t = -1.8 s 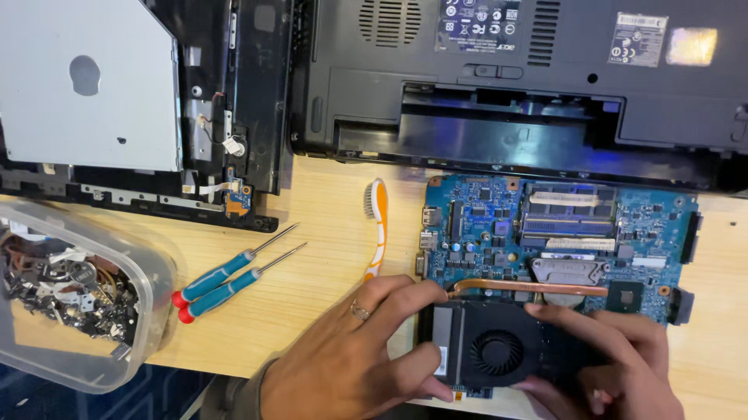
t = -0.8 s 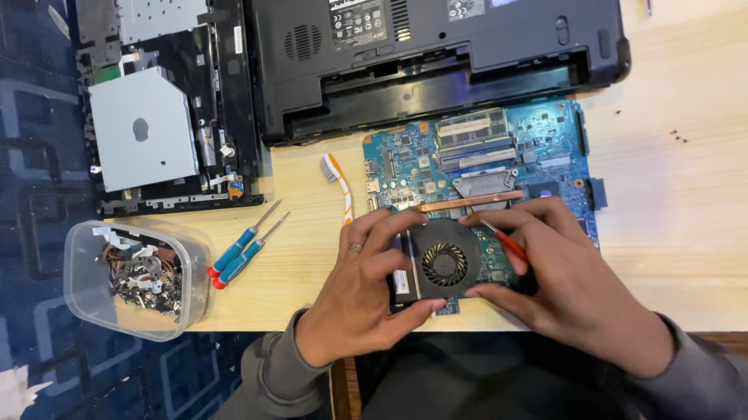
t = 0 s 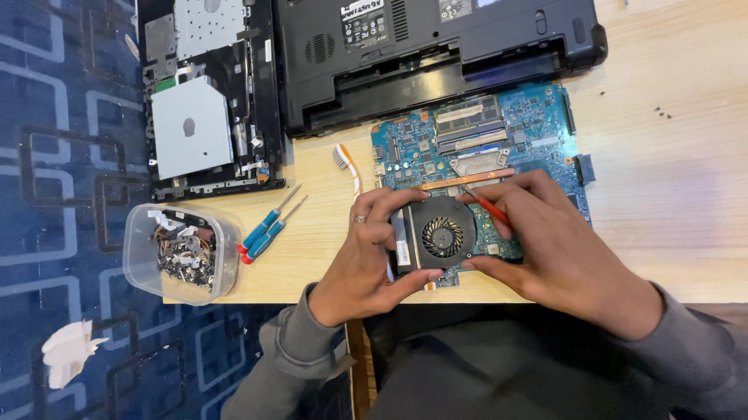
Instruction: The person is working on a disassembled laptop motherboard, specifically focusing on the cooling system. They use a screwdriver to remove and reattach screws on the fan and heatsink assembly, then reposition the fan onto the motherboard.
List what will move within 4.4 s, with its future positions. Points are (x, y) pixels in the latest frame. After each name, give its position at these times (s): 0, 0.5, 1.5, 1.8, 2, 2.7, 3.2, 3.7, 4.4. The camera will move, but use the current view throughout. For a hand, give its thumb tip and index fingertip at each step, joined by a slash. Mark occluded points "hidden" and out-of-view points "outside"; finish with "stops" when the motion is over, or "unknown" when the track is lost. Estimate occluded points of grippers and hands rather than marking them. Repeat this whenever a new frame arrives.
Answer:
slim red screwdriver: (491, 209) (494, 209) (509, 211) (509, 225) (508, 231) (506, 235) (499, 231) (491, 226) (489, 224)
left hand: (438, 269)/(395, 245) (435, 274)/(400, 248) (380, 277)/(365, 241) (372, 272)/(359, 246) (372, 277)/(370, 244) (387, 283)/(380, 238) (431, 276)/(413, 233) (429, 266)/(396, 246) (425, 274)/(387, 251)
right hand: (468, 268)/(497, 231) (470, 267)/(472, 205) (478, 271)/(483, 207) (491, 264)/(481, 191) (487, 261)/(489, 217) (480, 254)/(497, 238) (473, 269)/(506, 246) (460, 268)/(500, 246) (458, 274)/(497, 247)

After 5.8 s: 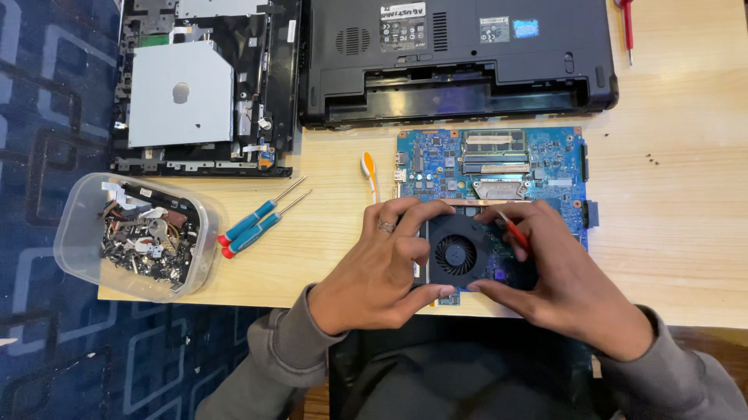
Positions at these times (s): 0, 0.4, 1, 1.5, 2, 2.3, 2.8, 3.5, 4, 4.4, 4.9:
blue laptop motherboard: (491, 210) (491, 210) (496, 215) (483, 229) (562, 239) (574, 268) (554, 200) (533, 211) (538, 214) (553, 218) (564, 224)
black cooling fan with copper heatsink: (455, 252) (455, 249) (456, 251) (437, 264) (481, 251) (490, 269) (497, 177) (478, 173) (481, 173) (505, 161) (526, 171)
slim red screwdriver: (515, 232) (517, 227) (651, 200) (648, 197) outside outside outside (689, 178) (705, 176) (715, 170) (711, 167)
left hand: (453, 286)/(424, 258) (451, 284)/(430, 259) (452, 291)/(436, 251) (416, 286)/(407, 235) (439, 297)/(450, 265) (420, 292)/(444, 264) (457, 161)/(451, 130) (468, 171)/(436, 144) (461, 165)/(449, 137) (438, 167)/(475, 112) (454, 201)/(488, 115)
right hand: (476, 288)/(486, 219) (479, 277)/(485, 215) (586, 235)/(622, 213) (578, 228)/(626, 233) (679, 237)/(747, 234) (727, 235)/outside (653, 206)/(721, 215) (617, 216)/(660, 222) (628, 213)/(675, 221) (650, 205)/(693, 212) (651, 203)/(688, 208)

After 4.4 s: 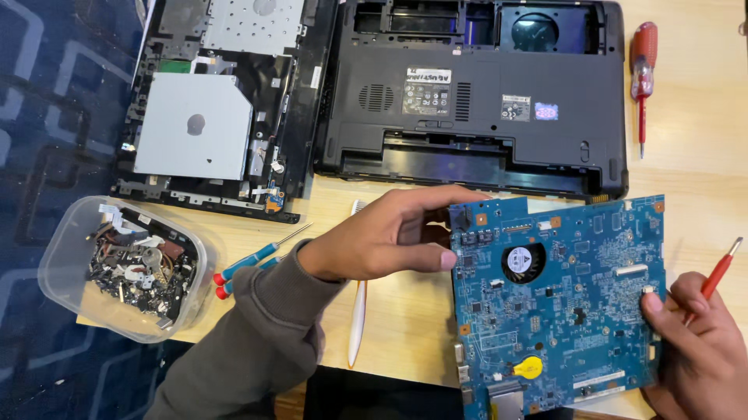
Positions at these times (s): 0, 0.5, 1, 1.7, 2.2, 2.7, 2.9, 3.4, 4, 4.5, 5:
blue laptop motherboard: (556, 303) (567, 310) (567, 311) (579, 308) (491, 292) (535, 327) (577, 320) (607, 316) (611, 328) (570, 307) (540, 287)
black cooling fan with copper heatsink: (522, 260) (542, 274) (543, 279) (569, 264) (448, 297) (476, 293) (504, 279) (546, 256) (562, 259) (549, 239) (534, 225)
slim red screwdriver: (715, 275) (711, 271) (713, 272) (689, 272) (574, 305) (640, 337) (685, 359) outside outside outside outside
left hand: (456, 258)/(495, 200) (467, 291)/(509, 208) (467, 269)/(503, 221) (486, 342)/(519, 211) (466, 369)/(432, 229) (504, 347)/(445, 235) (552, 350)/(480, 216) (600, 298)/(546, 176) (576, 300)/(570, 214) (565, 291)/(539, 223) (543, 275)/(525, 219)
right hand: (649, 296)/(691, 312) (650, 295)/(686, 306) (649, 294)/(681, 307) (637, 292)/(667, 304) (536, 333)/(552, 340) outside/(646, 358) outside/(702, 349) outside outside (723, 366)/outside (686, 336)/(729, 385)

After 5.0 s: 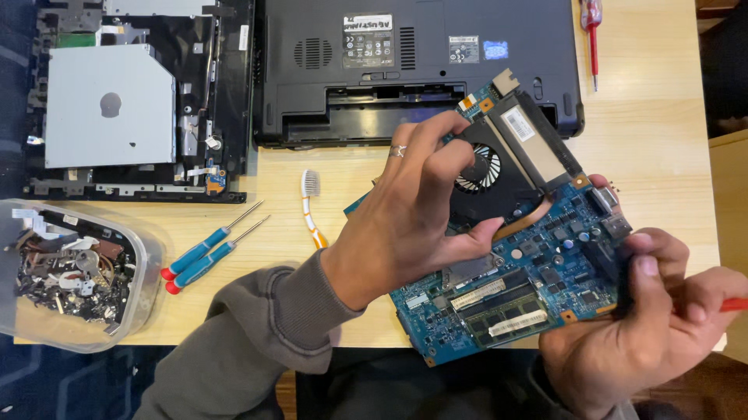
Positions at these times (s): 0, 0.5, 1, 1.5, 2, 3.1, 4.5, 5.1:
blue laptop motherboard: (497, 233) (489, 234) (487, 222) (481, 223) (477, 229) (467, 225) (460, 228) (460, 228)
black cooling fan with copper heatsink: (482, 167) (477, 170) (479, 167) (480, 166) (485, 165) (488, 166) (495, 184) (495, 189)
slim red screwdriver: (733, 304) (722, 290) (719, 305) (718, 312) (704, 285) (678, 272) (560, 196) (593, 219)
left hand: (497, 221)/(468, 160) (496, 226)/(461, 165) (495, 218)/(462, 163) (491, 213)/(460, 185) (497, 219)/(457, 182) (498, 216)/(462, 177) (476, 215)/(478, 188) (476, 224)/(468, 172)
right hand: (639, 262)/(681, 302) (624, 264)/(661, 294) (624, 269)/(659, 293) (621, 271)/(648, 294) (606, 263)/(637, 292) (586, 260)/(618, 287) (500, 241)/(546, 192) (495, 247)/(562, 205)

